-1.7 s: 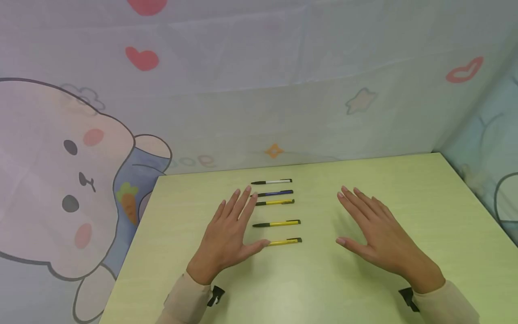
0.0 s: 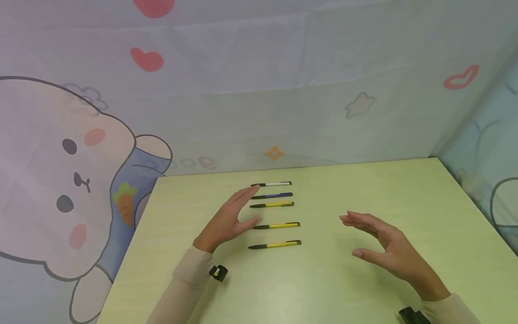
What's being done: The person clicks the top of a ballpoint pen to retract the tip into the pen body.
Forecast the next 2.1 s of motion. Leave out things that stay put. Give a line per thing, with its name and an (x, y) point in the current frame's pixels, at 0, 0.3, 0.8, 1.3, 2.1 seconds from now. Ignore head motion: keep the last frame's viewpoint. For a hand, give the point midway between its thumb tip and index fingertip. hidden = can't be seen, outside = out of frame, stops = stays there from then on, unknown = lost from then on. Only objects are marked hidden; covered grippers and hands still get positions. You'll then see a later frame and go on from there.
left hand: (259, 201) (261, 197) (262, 189) (265, 183) (268, 181)

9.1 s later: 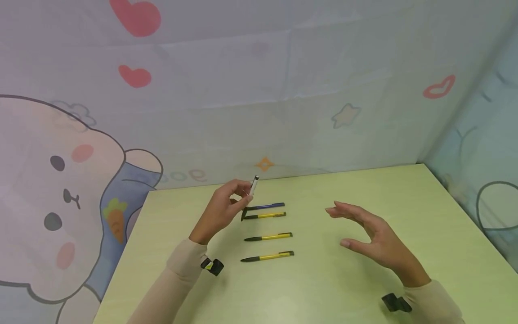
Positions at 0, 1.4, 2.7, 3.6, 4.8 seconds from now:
white pen with black grip: (250, 197) (266, 216) (287, 244) (286, 241) (290, 239)
left hand: (252, 191) (266, 208) (285, 232) (284, 230) (288, 225)
right hand: (333, 219) (315, 213) (297, 220) (289, 223) (286, 227)

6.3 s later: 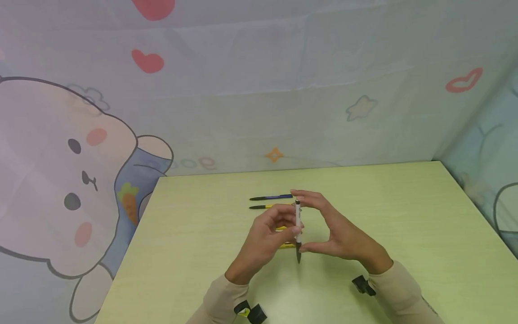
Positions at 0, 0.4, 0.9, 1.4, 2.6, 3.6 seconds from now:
white pen with black grip: (299, 231) (298, 232) (297, 231) (296, 228) (279, 207) (271, 191)
left hand: (296, 216) (295, 216) (295, 216) (294, 215) (278, 198) (274, 186)
right hand: (295, 221) (294, 221) (294, 220) (297, 219) (315, 226) (328, 229)

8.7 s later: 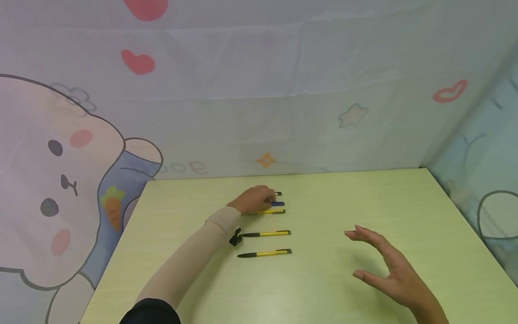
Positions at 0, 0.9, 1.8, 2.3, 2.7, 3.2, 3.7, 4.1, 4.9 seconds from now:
blue pen with black grip: (273, 204) (266, 196) (264, 194) (265, 195) (266, 202) (268, 207) (273, 214) (274, 220) (280, 229)
left hand: (271, 201) (267, 194) (268, 191) (267, 191) (270, 195) (271, 199) (274, 202) (275, 207) (280, 214)
right hand: (349, 245) (339, 235) unknown

